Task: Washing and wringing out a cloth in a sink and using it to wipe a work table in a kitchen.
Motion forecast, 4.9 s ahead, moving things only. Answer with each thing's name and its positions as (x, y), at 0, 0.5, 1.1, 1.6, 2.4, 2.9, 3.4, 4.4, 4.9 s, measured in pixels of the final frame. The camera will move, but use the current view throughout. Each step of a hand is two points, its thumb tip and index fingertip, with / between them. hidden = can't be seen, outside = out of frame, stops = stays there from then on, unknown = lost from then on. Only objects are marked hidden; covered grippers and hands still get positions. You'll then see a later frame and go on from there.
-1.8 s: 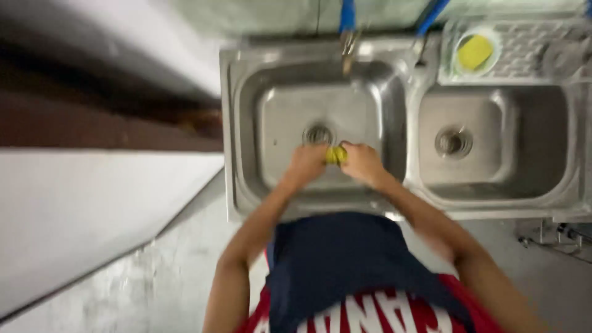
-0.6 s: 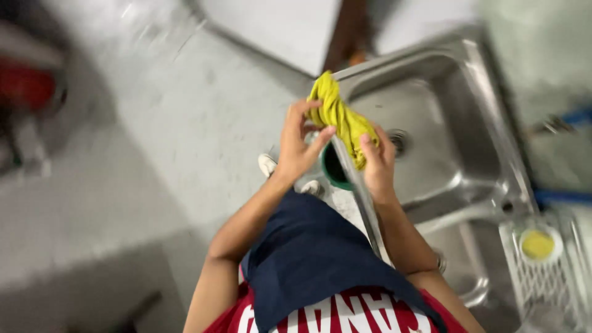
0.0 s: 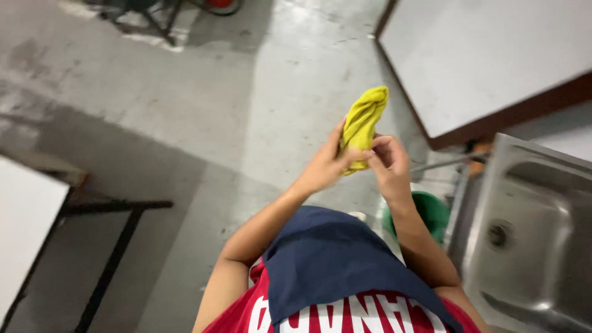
yellow cloth: (362, 128) (251, 123) (139, 180) (82, 117) (34, 85) outside (41, 156) (282, 291) (333, 313)
left hand: (358, 150)/(349, 115) (176, 173)/(179, 172) (119, 120)/(129, 126) outside outside outside (40, 140)/(31, 168) (296, 297)/(288, 281) (349, 294)/(353, 324)
right hand: (367, 152)/(372, 146) (300, 92)/(300, 95) (182, 169)/(172, 173) (74, 102)/(60, 109) (65, 106)/(46, 107) outside (37, 166)/(51, 151) (277, 288)/(276, 284) (355, 307)/(350, 297)

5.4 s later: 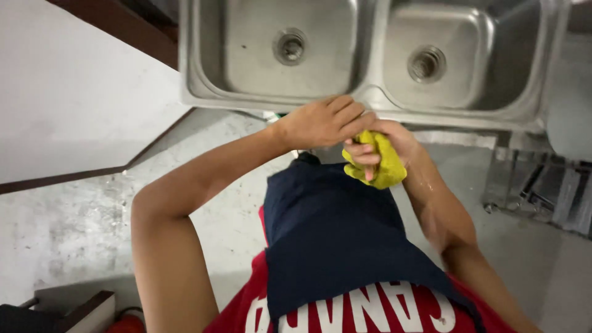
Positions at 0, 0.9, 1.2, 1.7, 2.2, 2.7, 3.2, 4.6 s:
yellow cloth: (377, 159) (312, 15) outside outside (314, 14) (346, 48) (341, 46) (305, 14)
left hand: (349, 127)/(372, 112) (304, 22)/(302, 14) (311, 22)/(306, 20) (311, 22)/(299, 33) (300, 17)/(286, 40) (322, 42)/(326, 5) (340, 26)/(328, 25) (308, 20)/(296, 41)
right hand: (362, 126)/(349, 148) (308, 30)/(324, 21) (310, 1)/outside (291, 0)/outside (313, 37)/(317, 29) (333, 25)/(344, 31) (338, 62)/(341, 70) (295, 6)/outside

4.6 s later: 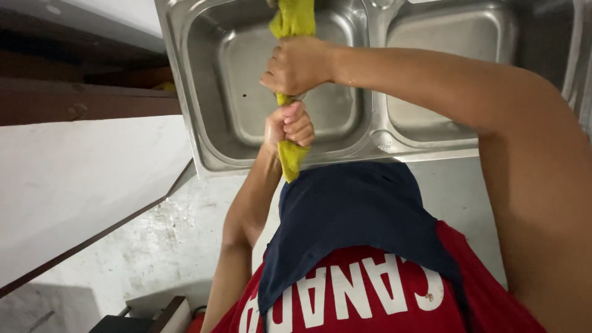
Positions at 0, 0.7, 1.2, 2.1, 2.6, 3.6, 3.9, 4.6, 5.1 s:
yellow cloth: (288, 93) (336, 126) (338, 126) (298, 92) (275, 97) (318, 107) (311, 123) (306, 111) (322, 160)
left hand: (292, 103)/(285, 123) (323, 120)/(302, 103) (323, 107)/(306, 109) (304, 91)/(293, 110) (275, 106)/(270, 122) (328, 125)/(302, 98) (328, 107)/(302, 104) (319, 103)/(307, 113) (281, 114)/(283, 133)
right hand: (276, 83)/(282, 74) (312, 121)/(322, 126) (325, 144)/(328, 149) (289, 68)/(297, 59) (254, 69)/(263, 62) (306, 123)/(314, 130) (326, 149)/(314, 150) (303, 77)/(309, 68) (261, 96)/(284, 88)

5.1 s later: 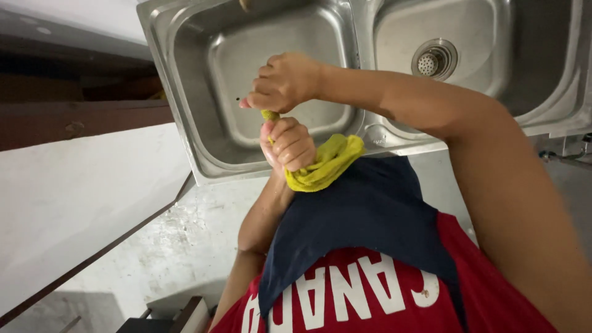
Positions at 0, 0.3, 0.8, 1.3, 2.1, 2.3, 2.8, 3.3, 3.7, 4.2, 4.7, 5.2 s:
yellow cloth: (313, 166) (313, 175) (316, 175) (262, 164) (246, 170) (310, 245) (331, 290) outside outside outside outside outside
left hand: (265, 123)/(271, 141) (263, 135)/(272, 150) (272, 129)/(278, 147) (236, 142)/(242, 163) (246, 220)/(259, 192) (93, 262)/(158, 220) (319, 266)/(324, 263) outside outside outside outside outside
right hand: (245, 104)/(268, 94) (246, 116)/(267, 104) (252, 110)/(268, 100) (287, 86)/(285, 61) (251, 211)/(257, 180) (293, 276)/(308, 252) (321, 302)/(316, 298) outside outside outside outside outside

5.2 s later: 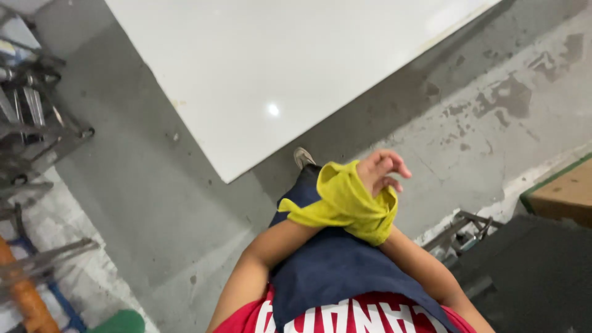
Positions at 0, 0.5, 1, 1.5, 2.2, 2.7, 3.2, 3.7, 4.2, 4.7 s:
yellow cloth: (347, 203) (343, 139) (324, 102) (278, 174) (140, 177) (29, 191) outside (54, 113) (93, 63) outside
left hand: (385, 159)/(397, 162) (387, 54)/(375, 40) (265, 44)/(275, 41) (253, 189)/(265, 170) (90, 182)/(102, 178) outside/(13, 207) outside (32, 121)/(65, 112) (52, 40)/(78, 30) outside
right hand: (381, 166)/(383, 156) (399, 122)/(394, 113) (377, 72)/(358, 65) (293, 194)/(274, 188) (144, 175)/(146, 183) (43, 197)/(42, 193) outside (78, 112)/(85, 108) (136, 103)/(143, 102) (120, 36)/(136, 43)

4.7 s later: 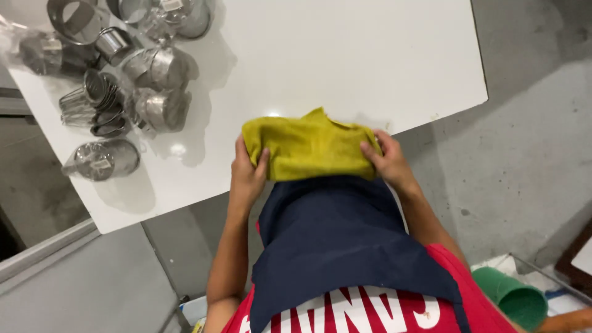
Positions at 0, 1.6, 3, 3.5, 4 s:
yellow cloth: (310, 148) hidden (369, 79) (345, 45) (236, 157)
left hand: (266, 147)/(250, 127) (297, 145)/(282, 138) (298, 181)/(284, 175) (275, 244)/(264, 241) (159, 265)/(158, 257)

